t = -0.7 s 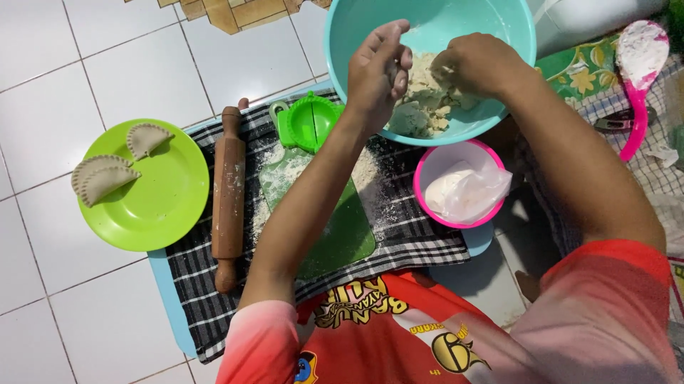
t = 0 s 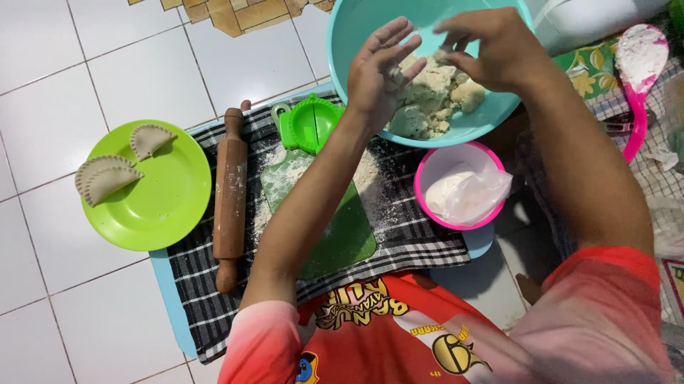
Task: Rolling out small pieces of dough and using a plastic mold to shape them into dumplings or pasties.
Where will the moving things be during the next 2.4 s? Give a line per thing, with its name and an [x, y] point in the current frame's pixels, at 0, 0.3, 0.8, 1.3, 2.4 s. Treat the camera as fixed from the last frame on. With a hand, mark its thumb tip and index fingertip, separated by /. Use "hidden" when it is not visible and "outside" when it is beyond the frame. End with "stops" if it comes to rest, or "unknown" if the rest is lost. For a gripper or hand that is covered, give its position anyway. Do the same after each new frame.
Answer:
small lump of pale dough: [395, 76] [387, 72] [385, 57] [401, 38] [388, 60]
left hand: [403, 49]/[406, 22] [387, 30]/[414, 25] [373, 35]/[391, 28] [403, 41]/[399, 20] [379, 44]/[398, 30]
right hand: [444, 59]/[439, 42] [397, 56]/[393, 60] [391, 78]/[403, 51] [414, 49]/[417, 37] [410, 45]/[420, 33]

